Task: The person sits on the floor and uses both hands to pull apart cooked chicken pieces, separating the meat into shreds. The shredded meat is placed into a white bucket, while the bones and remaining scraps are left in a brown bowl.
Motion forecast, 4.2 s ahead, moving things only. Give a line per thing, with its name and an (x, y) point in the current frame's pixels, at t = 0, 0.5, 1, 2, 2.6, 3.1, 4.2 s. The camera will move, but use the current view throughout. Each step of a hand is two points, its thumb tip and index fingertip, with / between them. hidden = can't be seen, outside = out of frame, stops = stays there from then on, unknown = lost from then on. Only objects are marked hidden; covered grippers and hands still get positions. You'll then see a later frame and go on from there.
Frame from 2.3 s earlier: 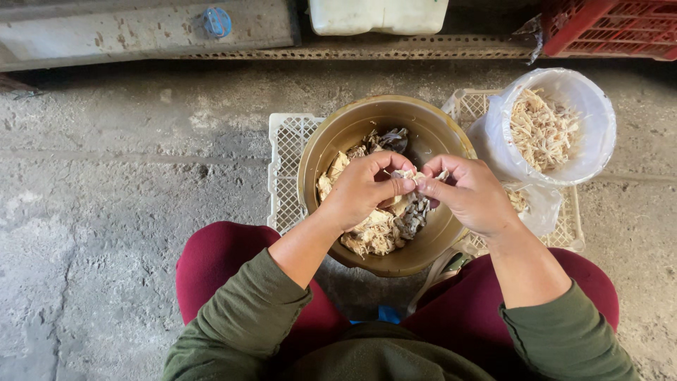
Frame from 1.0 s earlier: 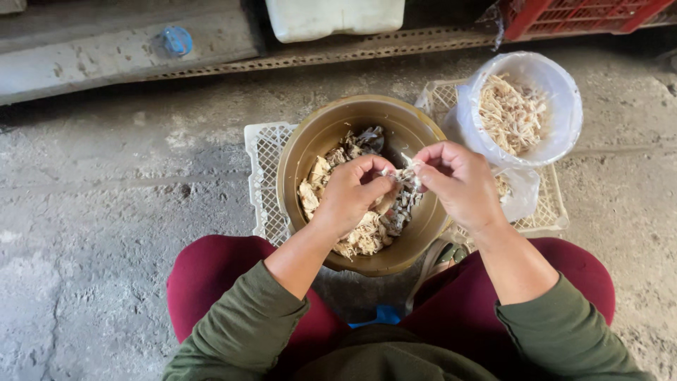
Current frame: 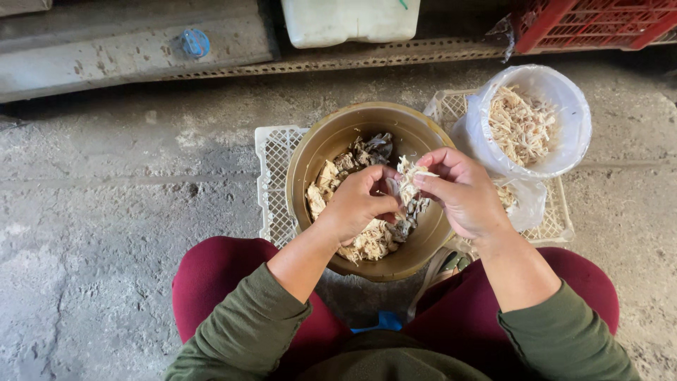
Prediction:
left hand: (398, 204)/(402, 184) (400, 191)/(400, 177) (396, 180)/(399, 179) (390, 191)/(394, 176) (392, 188)/(394, 183) (390, 189)/(393, 180) (398, 200)/(397, 175)
right hand: (422, 177)/(423, 165) (412, 184)/(408, 171) (405, 192)/(406, 165) (401, 189)/(400, 161) (406, 185)/(403, 168) (402, 193)/(402, 178) (412, 181)/(409, 170)

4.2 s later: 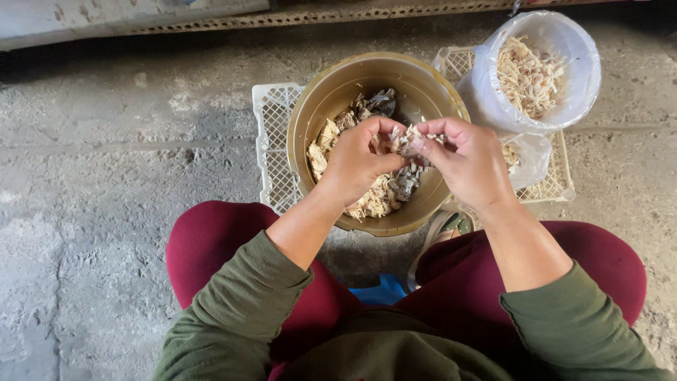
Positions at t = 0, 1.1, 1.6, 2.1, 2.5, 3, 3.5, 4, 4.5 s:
small piece of shredded chicken: (410, 141) (400, 138) (417, 132) (409, 131) (411, 135) (413, 133) (421, 122) (409, 132) (413, 140)
left hand: (403, 161)/(403, 135) (395, 147)/(393, 138) (393, 143)/(394, 135) (388, 151)/(404, 129) (392, 146)/(401, 128) (396, 136)/(398, 139) (400, 137)/(400, 142) (400, 138)/(397, 145) (401, 146)/(398, 140)
right hand: (419, 141)/(416, 129) (410, 154)/(404, 127) (418, 135)/(414, 124) (417, 136)/(418, 123) (401, 153)/(399, 123) (410, 141)/(405, 132) (420, 118)/(419, 113) (414, 143)/(412, 136) (408, 156)/(411, 150)

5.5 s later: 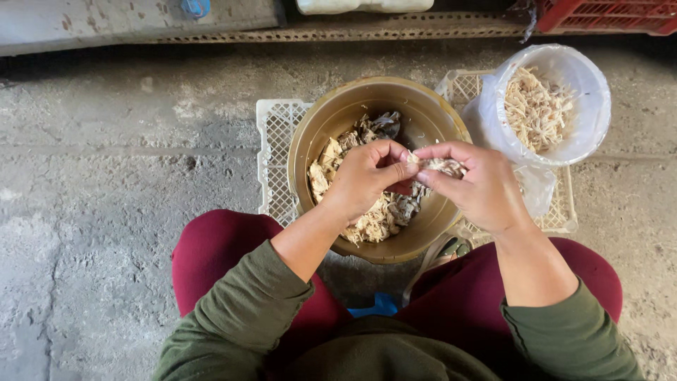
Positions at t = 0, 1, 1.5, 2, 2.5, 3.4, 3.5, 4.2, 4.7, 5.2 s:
handful of cooked chicken meat: hidden hidden hidden hidden hidden (402, 150) (388, 158) (388, 168) (397, 164) (392, 161)
left hand: (410, 165)/(410, 165) (399, 147)/(412, 150) (389, 147)/(401, 145) (387, 143)/(397, 161) (385, 167)/(381, 157) (369, 141)/(379, 148) (366, 135)/(385, 145) (379, 130)/(410, 136) (381, 142)/(404, 140) (402, 160)/(405, 149)
right hand: (423, 175)/(421, 157) (402, 164)/(407, 147) (644, 86)/(640, 84) (499, 115)/(504, 95) (380, 187)/(392, 150) (395, 154)/(389, 142) (390, 161)/(381, 142) (416, 189)/(397, 148) (430, 153)/(416, 145) (414, 168)/(412, 159)

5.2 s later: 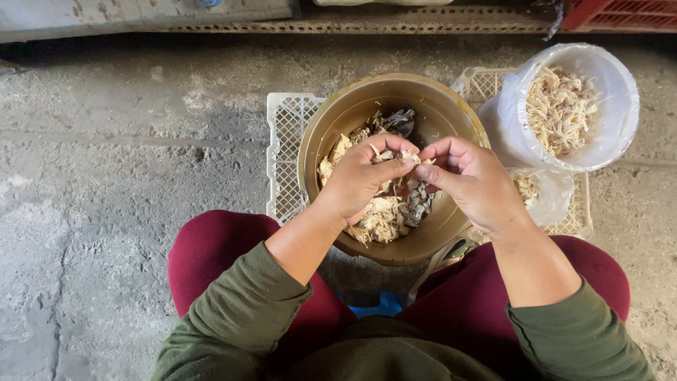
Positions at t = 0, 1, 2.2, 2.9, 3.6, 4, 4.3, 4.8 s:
left hand: (410, 159)/(414, 148) (406, 166)/(410, 158) (408, 165)/(406, 161) (400, 166)/(408, 148) (404, 161)/(403, 155) (410, 167)/(408, 164) (407, 166)/(409, 166) (408, 164)/(405, 150)
right hand: (423, 168)/(421, 158) (418, 157)/(418, 158) (419, 173)/(417, 158) (417, 178)/(412, 146) (423, 166)/(418, 142) (422, 169)/(419, 159) (434, 154)/(432, 150) (419, 162)/(417, 157)

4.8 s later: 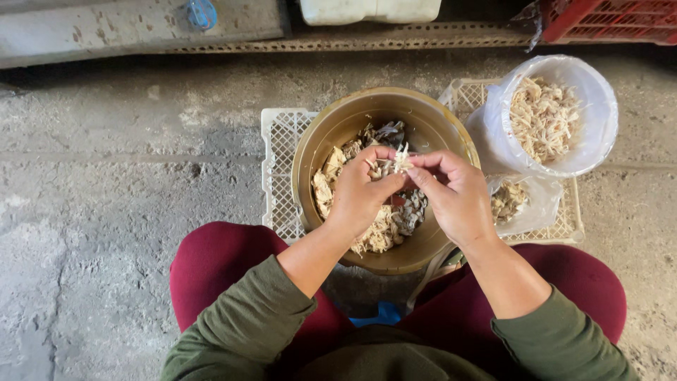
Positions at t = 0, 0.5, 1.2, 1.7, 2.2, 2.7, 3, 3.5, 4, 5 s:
handful of cooked chicken meat: (394, 164) (397, 169) (395, 178) (394, 179) (397, 178) (388, 182) (397, 181) (394, 179) (403, 177) (388, 189)
left hand: (403, 175)/(400, 161) (401, 171)/(403, 164) (400, 183)/(404, 175) (385, 157)/(406, 155) (396, 179)/(406, 162) (395, 190)/(409, 185) (388, 187)/(404, 168) (395, 193)/(414, 167) (390, 186)/(405, 161) (399, 162)/(414, 169)
right hand: (413, 173)/(411, 168) (422, 173)/(419, 167) (417, 190)/(413, 178) (418, 176)/(412, 157) (425, 170)/(421, 158) (415, 187)/(401, 170) (434, 162)/(424, 149) (416, 184)/(406, 157) (449, 155)/(439, 145) (416, 175)/(408, 166)

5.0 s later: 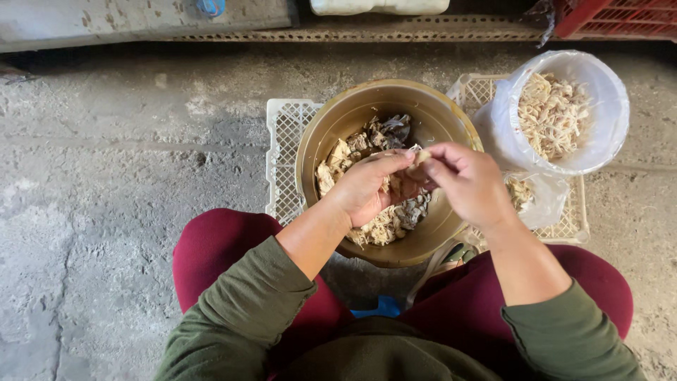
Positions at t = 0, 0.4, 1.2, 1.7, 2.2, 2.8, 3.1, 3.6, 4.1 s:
handful of cooked chicken meat: (397, 180) (402, 161) (406, 168) (440, 200) (431, 199) (436, 200) (426, 194) (421, 188) (415, 176)
pale chicken skin and bone scrap: (422, 159) (429, 157) (539, 158) (485, 179) (510, 163) (461, 210) (543, 204) hidden hidden
left hand: (408, 152)/(423, 160) (418, 170)/(414, 157) (415, 168)/(409, 161) (455, 205)/(459, 193) (445, 205)/(451, 189) (455, 196)/(456, 194) (436, 165)/(449, 175) (415, 142)/(443, 168) (405, 187)/(427, 157)
right hand: (425, 167)/(418, 158) (448, 158)/(438, 154) (571, 156)/(562, 148) (514, 168)/(499, 169) (537, 159)/(527, 158) (468, 214)/(462, 204) (553, 211)/(549, 198) (445, 200)/(444, 173) (433, 171)/(429, 157)

